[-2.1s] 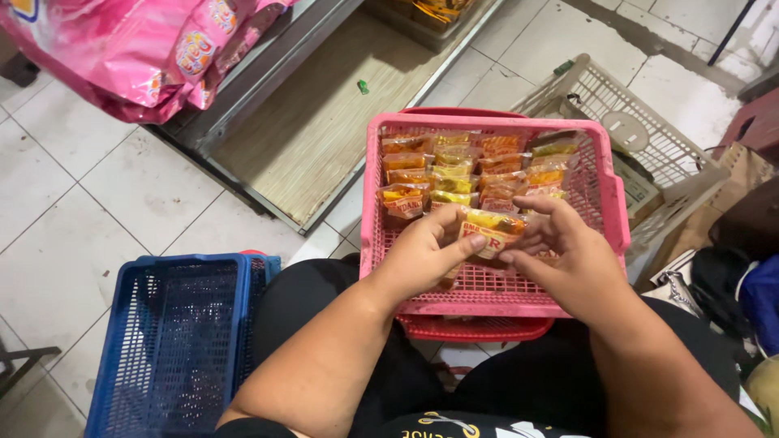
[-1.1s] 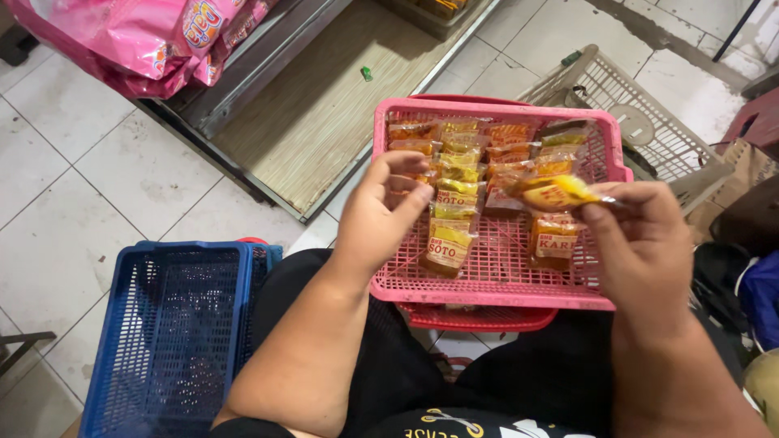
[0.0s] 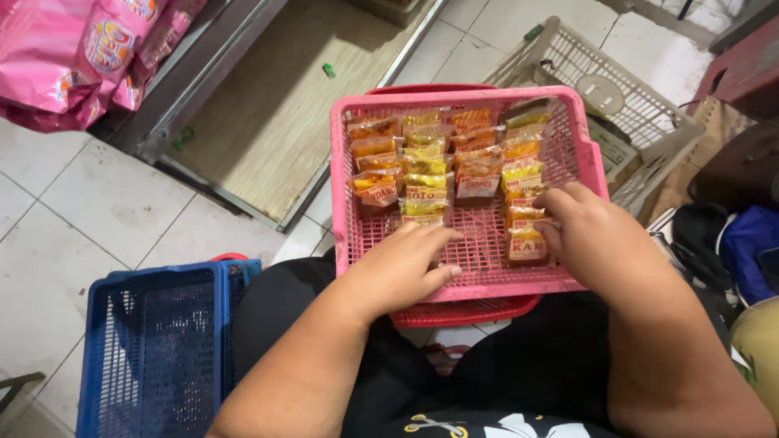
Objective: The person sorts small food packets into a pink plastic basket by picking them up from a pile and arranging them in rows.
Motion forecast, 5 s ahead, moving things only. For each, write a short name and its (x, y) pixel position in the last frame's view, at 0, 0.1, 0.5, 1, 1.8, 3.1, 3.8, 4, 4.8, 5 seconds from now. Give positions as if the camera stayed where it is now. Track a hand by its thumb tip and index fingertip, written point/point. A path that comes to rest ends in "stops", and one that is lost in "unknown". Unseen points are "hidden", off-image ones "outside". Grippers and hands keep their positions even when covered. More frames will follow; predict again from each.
orange Kare seasoning packet: hidden hidden hidden hidden (412, 182) (528, 241) (520, 227) (519, 227) (518, 247) (518, 247)
left hand: (457, 272)/(457, 234) (459, 266)/(461, 231) (459, 250)/(466, 219) (432, 233)/(440, 204) (376, 191)/(410, 173) (453, 241)/(446, 187) (454, 242)/(452, 183) (453, 244)/(451, 184) (456, 235)/(453, 184) (454, 236)/(451, 183)
right hand: (541, 230)/(544, 205) (533, 242)/(535, 216) (438, 355)/(419, 321) (396, 311)/(388, 293) (452, 257)/(439, 215) (546, 232)/(537, 220) (525, 242)/(510, 231) (525, 245)/(509, 235) (449, 343)/(443, 296) (438, 315)/(440, 280)

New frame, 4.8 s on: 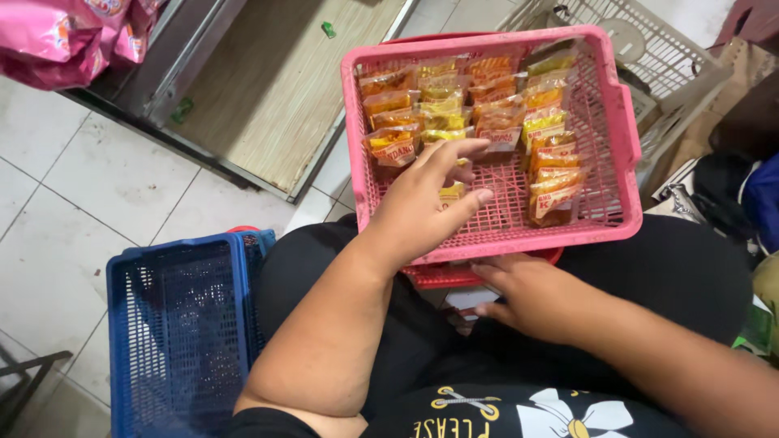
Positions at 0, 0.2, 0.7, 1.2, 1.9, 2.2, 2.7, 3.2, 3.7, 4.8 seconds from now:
orange Kare seasoning packet: hidden hidden hidden (477, 269) (525, 251) (518, 265) (534, 270) (592, 172) (571, 204) (556, 198)
left hand: (490, 199)/(486, 143) (489, 200)/(485, 143) (476, 192)/(471, 137) (474, 194)/(471, 139) (514, 230)/(513, 222) (512, 234)/(496, 237) (515, 256)/(513, 239) (457, 167)/(452, 147) (453, 165)/(446, 136) (451, 169)/(441, 130)
right hand: (478, 312)/(469, 265) (463, 285)/(463, 249) (483, 288)/(485, 257) (506, 293)/(497, 266) (568, 235)/(565, 218) (554, 260)/(548, 232) (547, 264)/(542, 255) (636, 163)/(638, 147) (595, 193)/(594, 156) (577, 213)/(519, 184)

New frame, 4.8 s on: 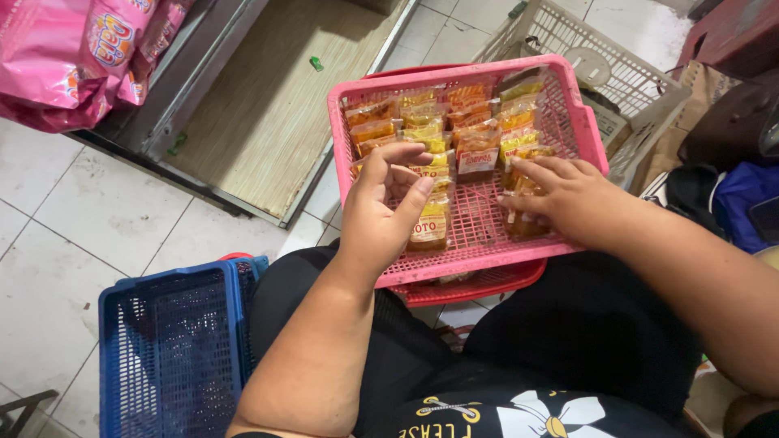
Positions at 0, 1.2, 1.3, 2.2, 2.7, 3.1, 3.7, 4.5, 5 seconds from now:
yellow Soto seasoning packet: hidden hidden hidden (471, 188) (419, 148) (416, 152) (420, 178) (295, 150) (303, 145)
red-brown Rendang seasoning packet: hidden hidden hidden (490, 231) (455, 181) (528, 113) (471, 180) (387, 208) (371, 206)
left hand: (430, 185)/(419, 151) (446, 185)/(435, 146) (442, 183)/(429, 144) (439, 197)/(471, 165) (411, 171)/(411, 144) (409, 161)/(411, 135) (445, 191)/(435, 174) (287, 149)/(288, 133) (299, 145)/(302, 130)
right hand: (553, 224)/(498, 200) (442, 287)/(448, 250) (460, 296)/(466, 266) (626, 146)/(529, 195) (473, 198)/(472, 165) (540, 145)/(523, 96) (490, 196)/(492, 169) (410, 185)/(410, 173) (393, 209)/(380, 187)

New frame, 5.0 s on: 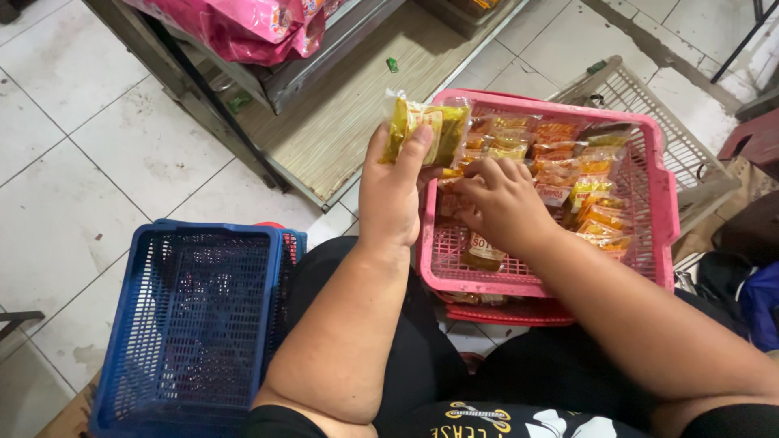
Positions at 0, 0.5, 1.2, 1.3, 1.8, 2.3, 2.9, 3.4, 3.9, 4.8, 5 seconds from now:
yellow Soto seasoning packet: (427, 131) (492, 155) (577, 186) (545, 211) (515, 234) (521, 242) stops
red-brown Rendang seasoning packet: (452, 204) (478, 191) stops
yellow Soto seasoning packet: hidden hidden hidden hidden hidden hidden hidden hidden hidden (506, 296) (535, 303)
left hand: (421, 131)/(422, 118) (465, 150)/(476, 130) (503, 158)/(497, 125) (485, 143)/(483, 118) (507, 261)/(479, 238) (511, 267)/(484, 239) (506, 240)/(498, 227) (512, 238)/(514, 219) (511, 232)/(513, 212) (517, 225)/(515, 200) (522, 206)/(520, 196)
right hand: (463, 214)/(457, 190) (512, 186)/(518, 150) (583, 190)/(583, 182) (554, 212)/(553, 205) (511, 250)/(509, 229) (514, 246)/(518, 223) (530, 331)/(510, 307) (470, 325)/(476, 267) (472, 305)/(482, 259) (539, 342)/(520, 310) (628, 346)/(571, 326)

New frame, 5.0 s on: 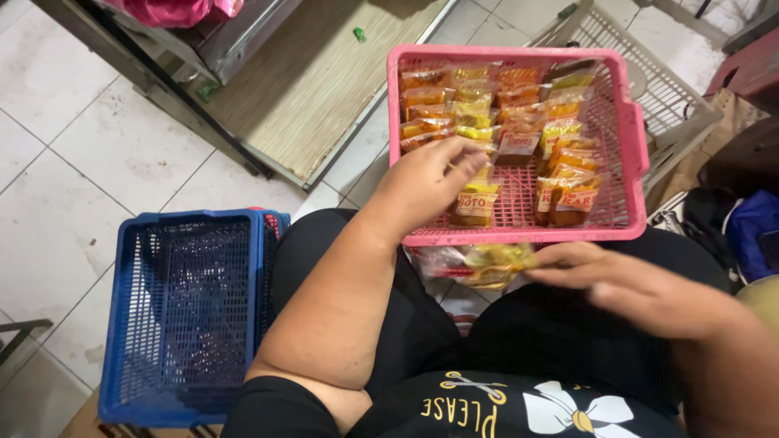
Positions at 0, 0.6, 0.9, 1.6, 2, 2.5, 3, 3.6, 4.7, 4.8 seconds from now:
yellow Soto seasoning packet: (497, 260) (557, 131) (588, 122) (560, 133) (514, 158) (473, 211) (474, 203) stops
orange Kare seasoning packet: (456, 263) (509, 131) (510, 122) (504, 144) (449, 103) (433, 100) (495, 137) (486, 133) (531, 110) (566, 83)
left hand: (480, 162)/(482, 153) (510, 166)/(509, 144) (477, 148)/(492, 138) (467, 142)/(493, 119) (420, 117)/(434, 100) (404, 108)/(421, 94) (469, 141)/(470, 132) (471, 146)/(480, 132) (454, 125)/(457, 121) (437, 117)/(441, 114)
right hand: (595, 294)/(542, 281) (620, 187)/(558, 166) (636, 161)/(616, 134) (559, 151)/(560, 115) (522, 161)/(519, 157) (483, 213)/(475, 191) (526, 154)/(519, 130) (522, 180)/(511, 159) (561, 122)/(563, 109) (604, 99)/(603, 93)

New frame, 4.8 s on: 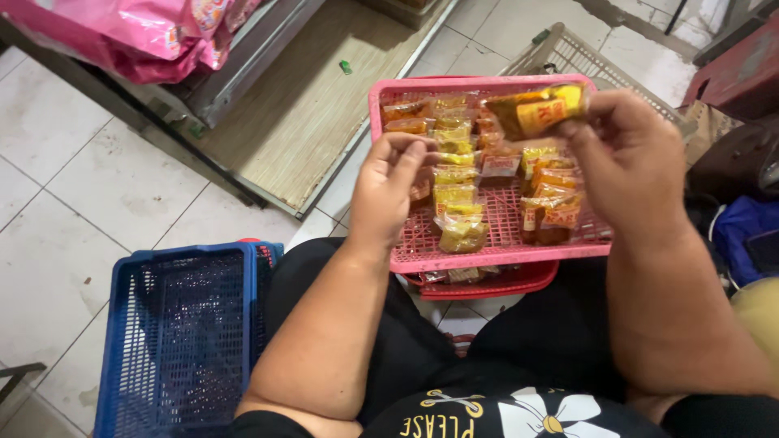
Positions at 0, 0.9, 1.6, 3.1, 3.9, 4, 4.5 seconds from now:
orange Kare seasoning packet: (537, 112) (551, 223) (546, 219) (551, 214) (545, 221) (544, 219) (542, 225)
left hand: (419, 147)/(423, 144) (524, 221)/(503, 192) (518, 203)/(523, 188) (571, 223)/(538, 175) (553, 227)/(508, 175) (552, 229)/(511, 177) (553, 234)/(524, 177)
right hand: (573, 125)/(572, 120) (570, 222)/(563, 181) (574, 212)/(564, 187) (550, 162)/(545, 156) (579, 184)/(578, 166) (578, 182)/(574, 167) (569, 179)/(559, 164)

